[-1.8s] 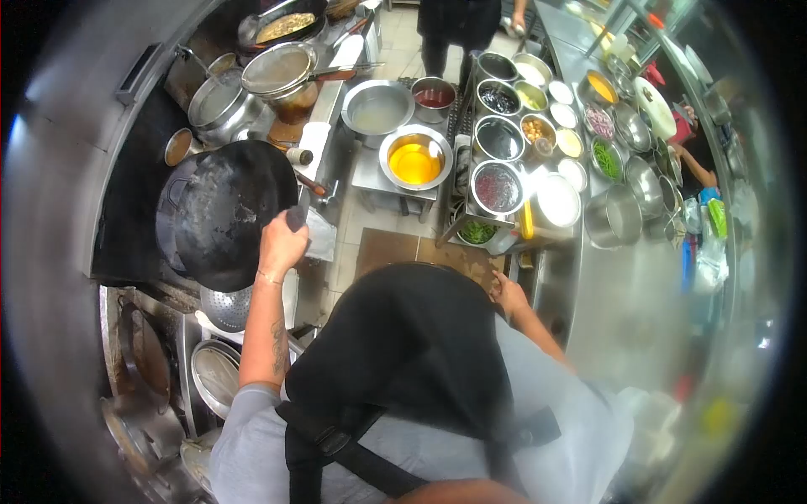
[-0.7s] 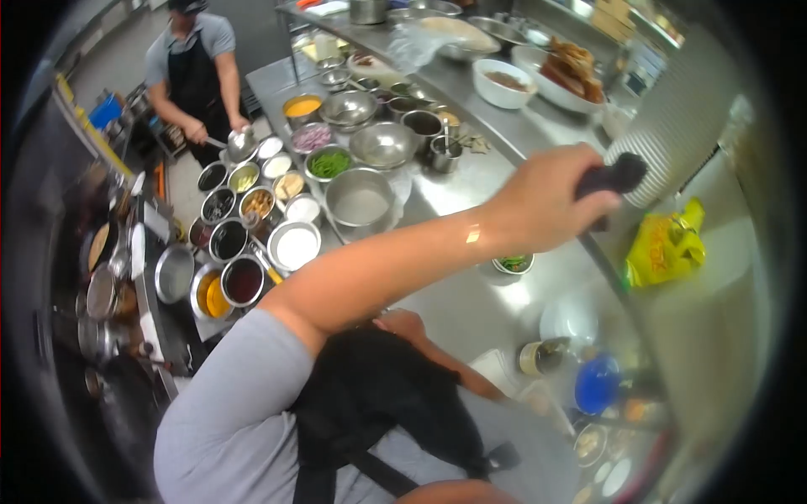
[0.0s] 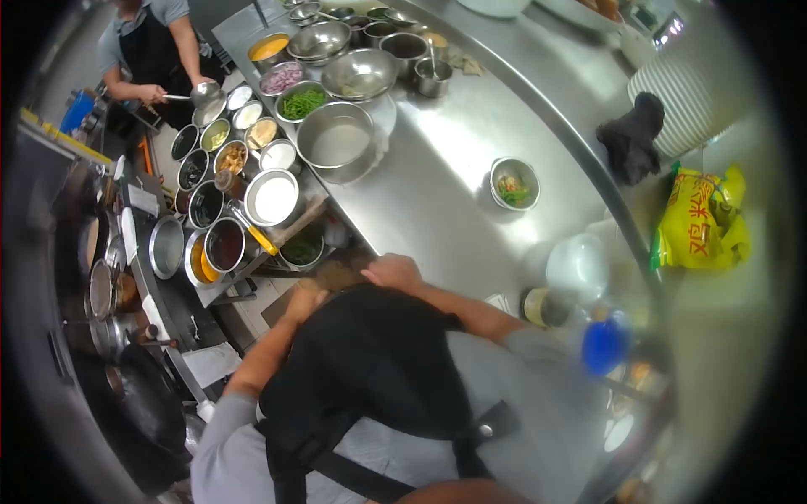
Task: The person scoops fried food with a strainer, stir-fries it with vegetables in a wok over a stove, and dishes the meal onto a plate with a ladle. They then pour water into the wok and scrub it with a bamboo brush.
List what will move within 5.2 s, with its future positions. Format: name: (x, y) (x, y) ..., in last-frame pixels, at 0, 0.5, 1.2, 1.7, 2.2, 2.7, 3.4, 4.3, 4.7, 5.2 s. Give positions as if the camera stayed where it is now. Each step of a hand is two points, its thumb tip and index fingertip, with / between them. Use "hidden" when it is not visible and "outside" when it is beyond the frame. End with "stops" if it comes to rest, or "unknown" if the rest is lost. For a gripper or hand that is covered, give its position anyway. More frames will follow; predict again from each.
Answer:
left hand: (327, 294)/(318, 302) (300, 346)/(297, 350) (301, 345)/(295, 344) (295, 336)/(296, 336) (297, 349)/(297, 347) (304, 361)/(304, 363) (298, 350)/(300, 347) (301, 347)/(302, 344) (305, 347)/(302, 345) (295, 336)/(286, 341)
right hand: (368, 273)/(381, 274) (420, 213)/(425, 203) (480, 182)/(487, 169) (455, 183)/(458, 175) (315, 261)/(326, 261) (345, 285)/(335, 272) (331, 256)/(328, 250) (339, 257)/(352, 255) stops

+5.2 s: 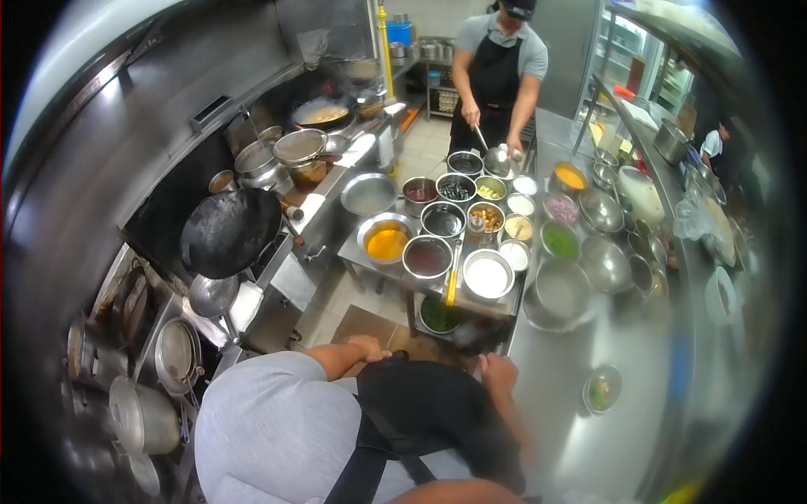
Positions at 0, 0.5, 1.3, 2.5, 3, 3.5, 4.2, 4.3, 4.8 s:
left hand: (387, 356)/(374, 349) (380, 362)/(375, 361) (378, 362)/(377, 360) (378, 365)/(375, 363) (378, 363)/(376, 362) (379, 366)/(377, 363) (379, 349)/(378, 347) (372, 351)/(371, 348) (271, 250)/(261, 238)
right hand: (482, 358)/(490, 364) (482, 358)/(489, 364) (482, 357)/(489, 362) (483, 357)/(489, 362) (482, 356)/(489, 363) (484, 357)/(490, 364) (482, 356)/(489, 361) (482, 357)/(488, 362) (399, 332)/(403, 330)

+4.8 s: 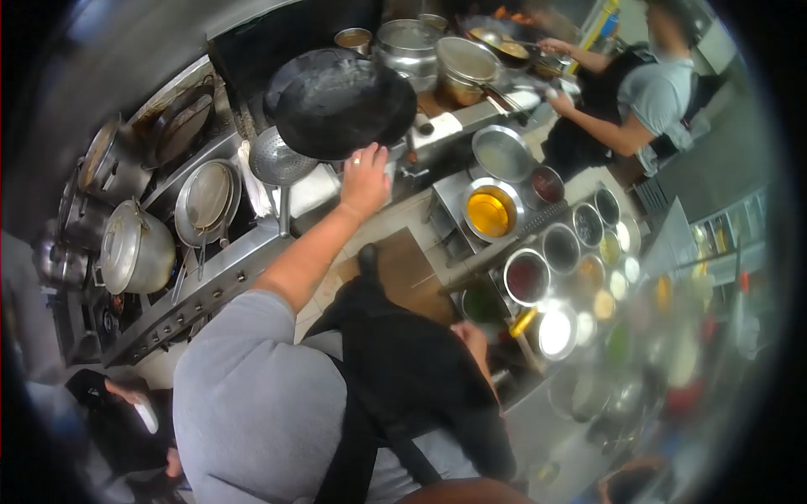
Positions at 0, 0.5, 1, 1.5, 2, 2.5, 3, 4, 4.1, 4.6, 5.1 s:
black wok: (343, 107) (327, 66) (320, 34) (337, 38) (344, 42) (332, 67) (323, 82) (324, 68) stops
long steel ladle with wooden grip: (411, 141) (408, 143) (408, 83) (421, 2) (408, 74) (405, 112) (408, 117) (408, 117) (408, 117) (409, 99) (421, 72)
stacked mesh strainers: (468, 59) (468, 59) (468, 59) (468, 59) (468, 59) (468, 59) (468, 59) (468, 59) (468, 59) (470, 41) outside
left hand: (389, 171)/(386, 151) (383, 135)/(374, 136) (349, 93)/(338, 96) (356, 95)/(347, 97) (357, 91)/(349, 94) (366, 116)/(360, 120) (371, 116)/(362, 122) (454, 75)/(452, 96) (468, 78)/(469, 101) (478, 76)/(478, 76) (372, 34)/(370, 36)
right hand: (454, 328)/(458, 325) (414, 146)/(418, 152) (417, 115)/(424, 104) (417, 16)/(424, 12) (421, 105)/(426, 89) (417, 140)/(422, 125) (432, 226)/(440, 207) (528, 98)/(527, 114) (509, 139)/(507, 146) (409, 144)/(412, 140) (416, 113)/(417, 117)

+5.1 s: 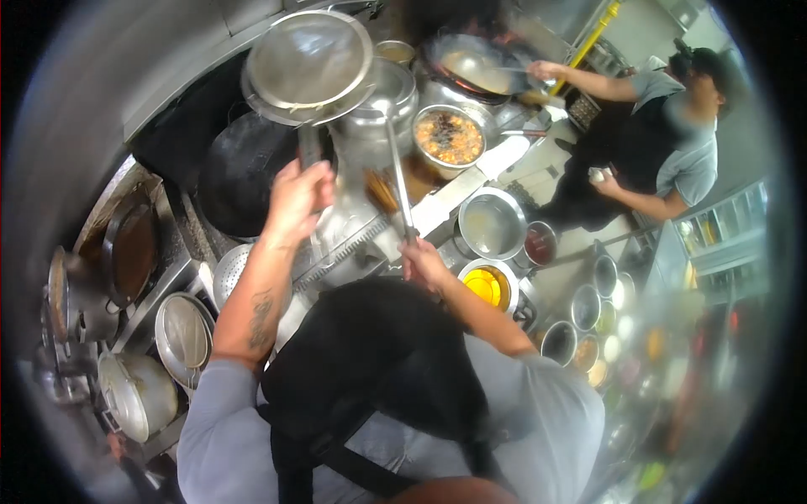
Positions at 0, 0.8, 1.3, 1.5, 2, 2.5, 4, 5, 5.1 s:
long steel ladle with wooden grip: (398, 176) (489, 148) (489, 174) (486, 172) (481, 176) (482, 165) (492, 154) (508, 138) (516, 136)
stacked mesh strainers: (309, 66) (217, 135) (219, 149) (218, 150) (241, 153) (292, 138) (445, 113) (444, 107) (442, 106)
left hand: (325, 164)/(322, 167) (247, 220)/(247, 223) (251, 227)/(252, 231) (251, 226)/(252, 230) (269, 229)/(270, 232) (311, 220)/(310, 223) (437, 170)/(437, 176) (431, 173)/(431, 179) (429, 171)/(430, 179)
right hand: (400, 246)/(401, 248) (517, 194)/(511, 164) (508, 201)/(505, 185) (510, 191)/(505, 181) (512, 191)/(503, 185) (517, 175)/(512, 177) (509, 211)/(508, 174) (521, 203)/(525, 170) (523, 199)/(528, 167)

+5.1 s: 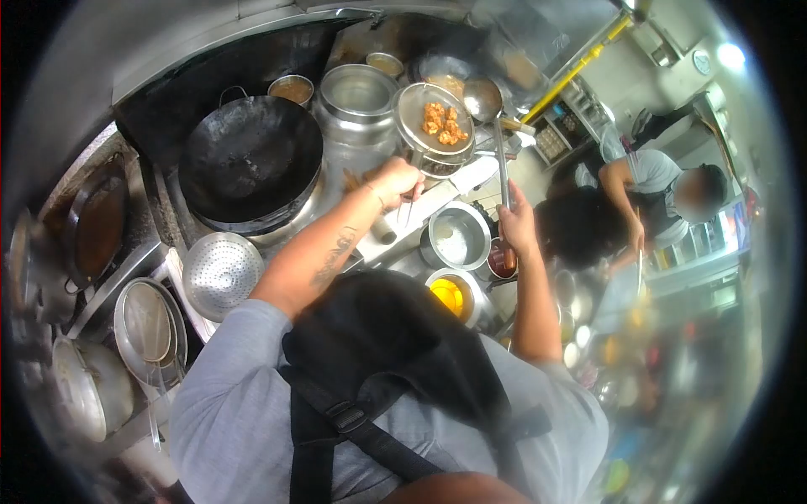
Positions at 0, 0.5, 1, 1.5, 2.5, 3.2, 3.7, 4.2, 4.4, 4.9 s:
long steel ladle with wooden grip: (501, 154) (477, 180) (468, 179) (461, 184) (458, 179) (476, 179) (495, 157) (486, 156) stops
stacked mesh strainers: (435, 120) (438, 93) (431, 91) (424, 84) (413, 86) (387, 102) (405, 115) (432, 131) (431, 131) (437, 127)
left hand: (424, 175)/(424, 182) (421, 152)/(420, 160) (414, 150)/(412, 155) (407, 145)/(407, 151) (399, 146)/(399, 151) (381, 159)/(382, 164) (393, 172)/(392, 175) (419, 183)/(418, 186) (420, 184)/(418, 187) (427, 179)/(426, 185)
right hand: (503, 209)/(509, 182) (484, 219)/(486, 189) (477, 210)/(479, 180) (474, 196)/(470, 189) (471, 177)/(474, 181) (496, 185)/(498, 190) (518, 167)/(519, 169) (500, 183)/(497, 168) (493, 201)/(494, 176) (496, 212)/(496, 180)

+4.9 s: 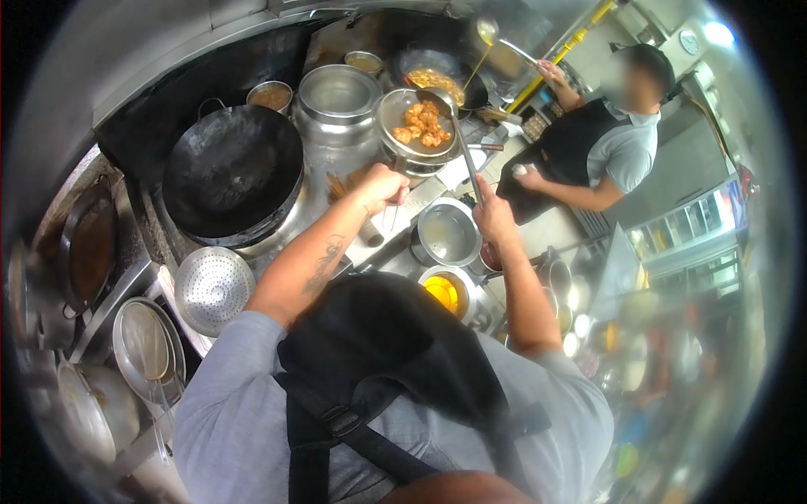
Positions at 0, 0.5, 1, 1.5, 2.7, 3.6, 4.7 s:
long steel ladle with wooden grip: (465, 154) (461, 159) (461, 155) (462, 147) (384, 218) stops
small steel bowl of chopped vegetables: hidden hidden hidden hidden hidden (524, 496) (393, 350)
left hand: (408, 179)/(408, 185) (413, 175)/(413, 181) (407, 176)/(407, 182) (413, 175)/(412, 181) outside outside (362, 357)/(362, 359)
right hand: (482, 208)/(481, 175) (473, 218)/(475, 184) (473, 216)/(476, 181) (472, 204)/(474, 172) (414, 344)/(418, 318) outside (432, 321)/(437, 304)

